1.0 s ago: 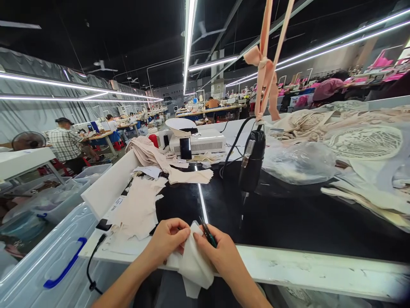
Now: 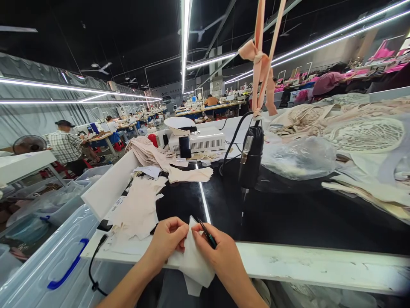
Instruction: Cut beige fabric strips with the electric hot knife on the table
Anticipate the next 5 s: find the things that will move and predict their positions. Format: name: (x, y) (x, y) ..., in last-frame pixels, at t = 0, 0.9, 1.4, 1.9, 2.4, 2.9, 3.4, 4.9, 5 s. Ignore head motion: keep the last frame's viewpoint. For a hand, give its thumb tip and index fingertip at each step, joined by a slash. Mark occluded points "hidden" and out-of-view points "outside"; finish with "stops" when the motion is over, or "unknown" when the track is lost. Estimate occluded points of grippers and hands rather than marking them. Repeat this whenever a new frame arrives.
black and teal thread snips: (208, 234) (209, 235) (206, 240) (208, 238) (206, 242) (218, 237) (218, 236) (216, 231) (215, 232)
left hand: (191, 227)/(185, 235) (190, 228)/(187, 237) (192, 229)/(186, 237) (190, 229)/(188, 238) (190, 230)/(188, 239) (191, 229)/(189, 237) (201, 243)/(210, 245) (199, 234)/(197, 231) (199, 234)/(193, 238)
right hand: (193, 230)/(191, 236) (197, 232)/(196, 241) (196, 231)/(191, 235) (198, 231)/(196, 237) (198, 234)/(193, 236) (205, 229)/(203, 231) (203, 230)/(201, 231) (195, 229)/(200, 224) (195, 230)/(200, 226)

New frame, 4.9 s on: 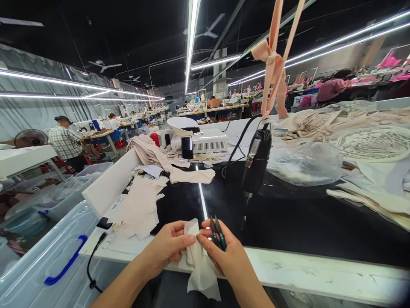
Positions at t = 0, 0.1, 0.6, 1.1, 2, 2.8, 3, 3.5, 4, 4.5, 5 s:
cream fabric piece: (200, 260) (200, 261) (197, 264) (195, 265) (195, 265) (193, 266) (194, 267) (196, 266) stops
black and teal thread snips: (218, 234) (217, 235) (213, 257) (208, 258) (209, 259) (208, 259) (208, 260) (212, 257) (207, 243) stops
left hand: (201, 237)/(198, 233) (201, 236)/(194, 240) (198, 229)/(188, 239) (197, 229)/(188, 240) (197, 230)/(188, 241) (196, 231)/(187, 242) (197, 233)/(188, 243) (198, 231)/(188, 243) (200, 232)/(191, 245) (199, 234)/(191, 245) (200, 235)/(191, 247)
right hand: (197, 231)/(201, 226) (196, 232)/(201, 228) (208, 234)/(197, 251) (201, 234)/(195, 253) (203, 235)/(196, 254) (202, 236)/(196, 256) (202, 236)/(197, 256) (208, 236)/(199, 256) (207, 250)/(204, 242) (205, 250)/(204, 248) (204, 251)/(204, 250)

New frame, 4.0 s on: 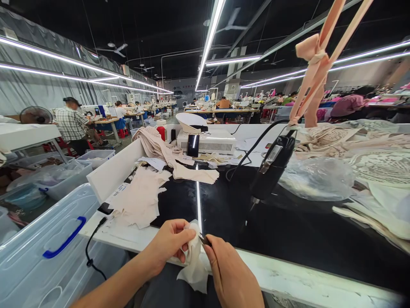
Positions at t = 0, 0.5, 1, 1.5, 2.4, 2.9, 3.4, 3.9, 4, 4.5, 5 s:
cream fabric piece: (195, 261) (195, 261) (196, 261) (199, 260) (204, 261) (200, 262) (198, 263) (196, 265) stops
black and teal thread snips: (206, 241) (204, 240) (204, 241) (217, 251) (222, 251) (219, 250) (208, 247) (204, 245) (203, 246) (203, 249) (215, 257)
left hand: (202, 230)/(191, 241) (201, 232)/(190, 241) (202, 233)/(190, 243) (203, 234)/(194, 246) (184, 231)/(191, 227) (194, 223)/(197, 232) (194, 220)/(199, 225) (196, 223)/(201, 228) (197, 223)/(201, 228) (199, 224)/(203, 232) (199, 223)/(204, 229)
right hand: (205, 248)/(202, 240) (204, 248)/(202, 245) (203, 248)/(202, 247) (203, 241)/(200, 244) (206, 240)/(205, 248) (201, 239)/(200, 249) (211, 253)/(203, 246) (207, 254)/(201, 244) (206, 253)/(200, 245) (205, 253)/(200, 254) (198, 247)/(199, 254)

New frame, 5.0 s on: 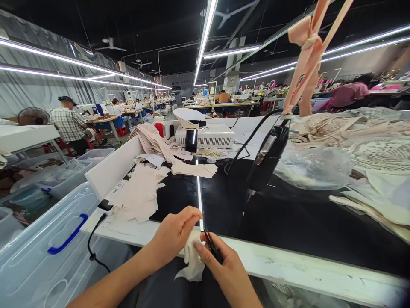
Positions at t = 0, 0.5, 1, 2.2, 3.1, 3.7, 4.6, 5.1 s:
cream fabric piece: (193, 256) (206, 256) (194, 259) (187, 263) (187, 264) (186, 265) (193, 258) (197, 244)
black and teal thread snips: (213, 247) (229, 251) (213, 255) (212, 249) (210, 248) (209, 251) (337, 223) (341, 218)
left hand: (197, 215)/(202, 221) (138, 275)/(140, 287) (165, 257)/(170, 244) (197, 243)/(182, 250) (199, 238)/(186, 249) (197, 237)/(188, 249) (200, 251)/(183, 248) (207, 231)/(198, 228)
right hand: (196, 238)/(198, 245) (208, 242)/(213, 252) (193, 248)/(197, 254) (194, 239)/(194, 249) (195, 239)/(195, 253) (192, 244)/(193, 252) (339, 222)/(333, 218) (247, 230)/(239, 230)

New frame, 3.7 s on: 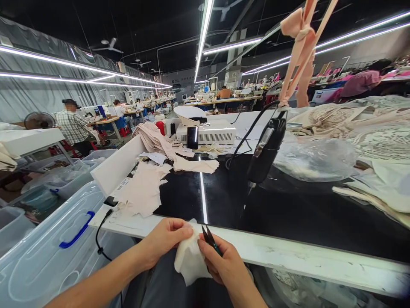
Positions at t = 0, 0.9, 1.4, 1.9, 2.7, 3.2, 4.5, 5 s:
cream fabric piece: (190, 255) (196, 249) (200, 235) (200, 232) (193, 223) (192, 222) (202, 200) (199, 199)
black and teal thread snips: (211, 240) (343, 215) (360, 215) stops
left hand: (199, 228)/(191, 240) (203, 242)/(187, 240) (210, 222)/(201, 220) (210, 216)/(205, 197) (200, 192)/(197, 212) (208, 195)/(197, 215) (195, 206)/(205, 204) (206, 214)/(203, 215)
right hand: (195, 235)/(197, 243) (344, 213)/(339, 209) (249, 221)/(242, 223) (206, 204)/(217, 221) (206, 210)/(204, 222) (214, 214)/(202, 222) (227, 195)/(217, 190) unknown

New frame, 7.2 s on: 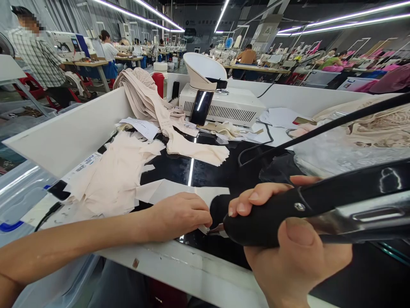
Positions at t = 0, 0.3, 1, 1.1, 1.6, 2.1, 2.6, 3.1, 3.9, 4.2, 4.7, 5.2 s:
cream fabric piece: (189, 194) (188, 194) (188, 195) (188, 195) (186, 194) (187, 194) (187, 194) (189, 197) (177, 208) (172, 206) stops
black electric hot knife: (317, 208) (318, 209) (320, 208) (319, 207) (325, 203) (323, 200) (323, 201) (327, 209) (384, 181) (370, 184) stops
left hand: (204, 221)/(207, 229) (198, 220)/(207, 231) (199, 223)/(206, 231) (199, 223)/(205, 231) (196, 221)/(203, 231) (198, 223)/(204, 231) (199, 224)/(205, 231) (198, 222)/(205, 231) (213, 225)/(226, 227) (221, 223)/(226, 220) stops
right hand: (282, 203)/(296, 180) (283, 202)/(297, 179) (280, 199)/(298, 178) (281, 199)/(298, 178) (283, 193)/(303, 174) (276, 199)/(296, 175) (276, 201)/(296, 177) (271, 205)/(291, 183) (331, 173)/(358, 165) (323, 176)/(341, 176) (320, 177)/(340, 168) (315, 176)/(340, 167)

